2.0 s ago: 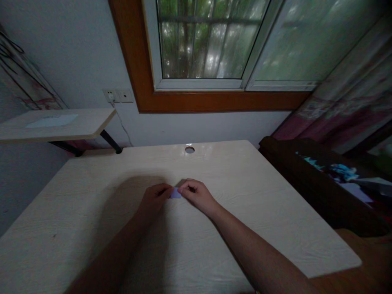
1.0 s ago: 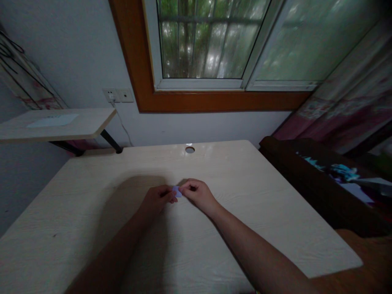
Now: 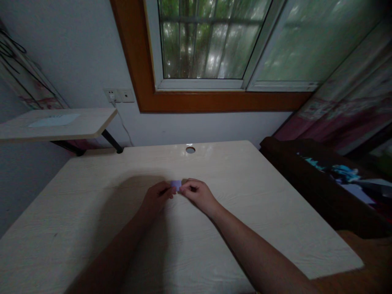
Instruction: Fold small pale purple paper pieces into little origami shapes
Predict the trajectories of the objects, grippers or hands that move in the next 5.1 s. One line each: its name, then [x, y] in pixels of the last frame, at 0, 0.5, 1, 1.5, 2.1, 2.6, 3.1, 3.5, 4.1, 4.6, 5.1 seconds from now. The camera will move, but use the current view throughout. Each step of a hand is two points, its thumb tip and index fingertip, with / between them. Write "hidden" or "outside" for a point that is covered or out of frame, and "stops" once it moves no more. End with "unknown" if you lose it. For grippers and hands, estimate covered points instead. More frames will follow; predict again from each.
small pale purple paper: [176, 185] [177, 189] [178, 193] [178, 191] [177, 190] [176, 194] [176, 195] [175, 193] [175, 192] [176, 195] [174, 191]

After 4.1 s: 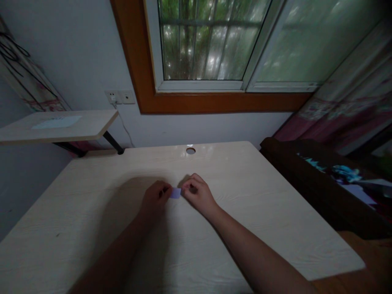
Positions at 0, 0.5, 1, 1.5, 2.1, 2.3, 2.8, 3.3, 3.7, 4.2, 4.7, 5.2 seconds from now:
small pale purple paper: [175, 193] [177, 195] [175, 192] [178, 193] [181, 185] [180, 186] [177, 190] [177, 192] [177, 194] [176, 190] stops
right hand: [185, 188]/[183, 190] [180, 192]/[178, 193] [188, 187]/[184, 188] [181, 191]/[180, 193] [187, 182]/[185, 185] [185, 183]/[184, 185] [180, 190]/[178, 190] [180, 192]/[179, 192] [179, 194]/[179, 197] [179, 191]/[179, 194] [183, 188]/[182, 190] [180, 190]/[179, 192]

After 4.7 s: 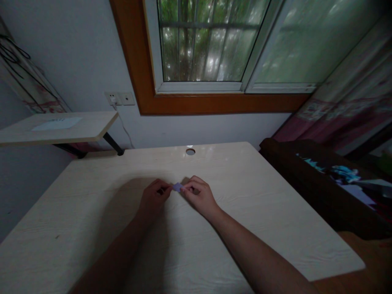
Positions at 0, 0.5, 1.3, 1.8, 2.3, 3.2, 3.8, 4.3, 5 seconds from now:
small pale purple paper: [178, 187] [177, 190] [177, 195] [178, 197] [177, 195] [178, 192] [178, 189] [182, 183] [178, 188]
left hand: [171, 189]/[170, 190] [175, 192]/[175, 194] [177, 194]/[174, 199] [177, 195]/[175, 200] [175, 193]/[174, 197] [175, 193]/[173, 199] [174, 193]/[173, 199] [174, 192]/[175, 195] [174, 191]/[173, 193]
right hand: [183, 188]/[182, 191] [180, 191]/[179, 193] [180, 192]/[178, 193] [180, 192]/[178, 193] [181, 190]/[179, 192] [182, 188]/[180, 190] [182, 187]/[181, 190] [188, 181]/[187, 185] [184, 185]/[182, 187]

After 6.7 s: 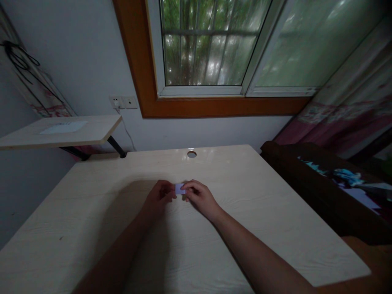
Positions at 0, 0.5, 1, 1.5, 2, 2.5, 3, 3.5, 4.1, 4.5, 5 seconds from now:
left hand: [175, 192]/[172, 188] [176, 196]/[174, 188] [174, 194]/[172, 186] [174, 193]/[173, 187] [177, 197]/[175, 193] [179, 201]/[178, 197] [177, 197]/[177, 194] [174, 191]/[176, 189] [170, 188]/[173, 186] [175, 192]/[174, 186] [179, 198]/[177, 187]
right hand: [185, 192]/[183, 190] [184, 192]/[182, 191] [182, 195]/[181, 193] [182, 195]/[181, 198] [181, 199]/[181, 202] [181, 199]/[183, 204] [183, 196]/[183, 202] [184, 194]/[183, 197] [187, 193]/[183, 196] [184, 192]/[182, 195] [183, 192]/[184, 197]

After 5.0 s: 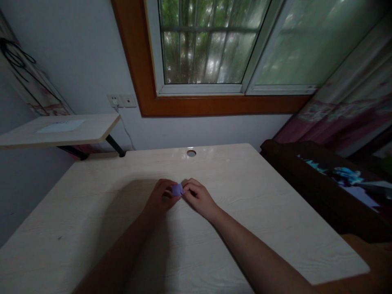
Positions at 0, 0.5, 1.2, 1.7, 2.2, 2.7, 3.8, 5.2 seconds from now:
left hand: [179, 197]/[177, 186] [175, 192]/[176, 187] [172, 189]/[174, 194] [175, 193]/[174, 194] [172, 190]/[172, 196] [173, 189]/[174, 193] [173, 189]/[175, 188] [176, 195]/[175, 193]
right hand: [183, 191]/[183, 196] [182, 193]/[181, 195] [183, 195]/[180, 195] [181, 197]/[178, 196] [186, 190]/[181, 186] [183, 194]/[179, 189] [182, 197]/[176, 194] [182, 194]/[180, 193]

